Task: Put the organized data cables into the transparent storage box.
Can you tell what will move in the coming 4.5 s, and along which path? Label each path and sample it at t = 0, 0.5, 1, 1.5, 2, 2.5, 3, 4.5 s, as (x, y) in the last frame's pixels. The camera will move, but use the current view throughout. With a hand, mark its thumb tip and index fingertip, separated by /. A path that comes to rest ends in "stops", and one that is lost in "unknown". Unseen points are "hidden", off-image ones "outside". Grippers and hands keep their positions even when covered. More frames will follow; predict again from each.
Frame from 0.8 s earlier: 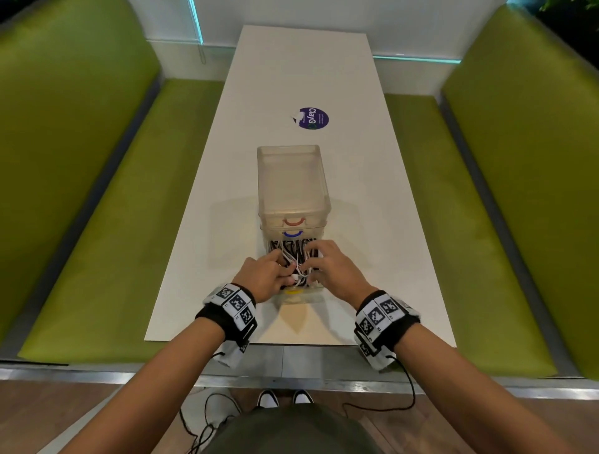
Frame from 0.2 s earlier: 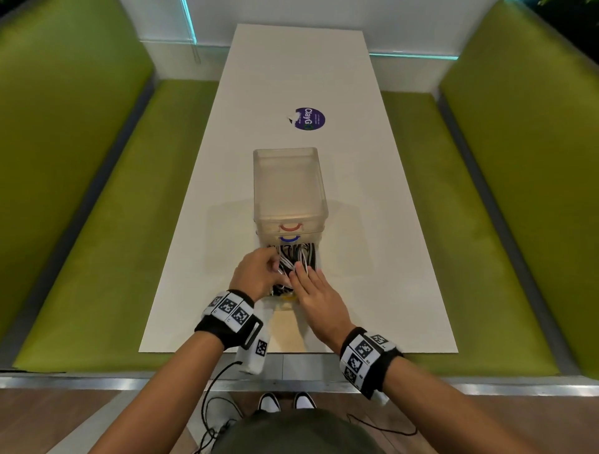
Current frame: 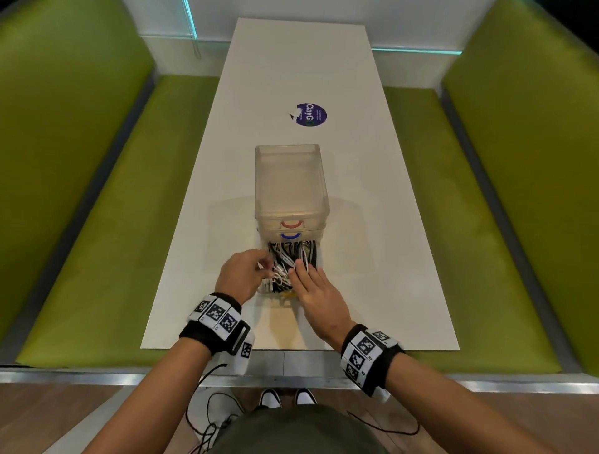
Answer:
clear drawer with yellow handle: (289, 280) (288, 281) (288, 265) (292, 262) (288, 258) (286, 255) (279, 250) (283, 248)
bunch of black and white data cables: (290, 262) (288, 264) (288, 253) (291, 253) (287, 250) (283, 248) stops
left hand: (274, 274)/(270, 272) (269, 245)/(252, 231) (281, 212)/(292, 191) (274, 211)/(292, 191) (276, 213)/(290, 191) (277, 210)/(291, 191) (278, 211)/(290, 191) (271, 213)/(290, 193)
right hand: (309, 304)/(293, 273) (303, 304)/(289, 278) (306, 289)/(288, 264) (294, 267)/(283, 253) (305, 280)/(296, 264) (304, 276)/(300, 266) (307, 271)/(292, 258) (306, 285)/(295, 261)

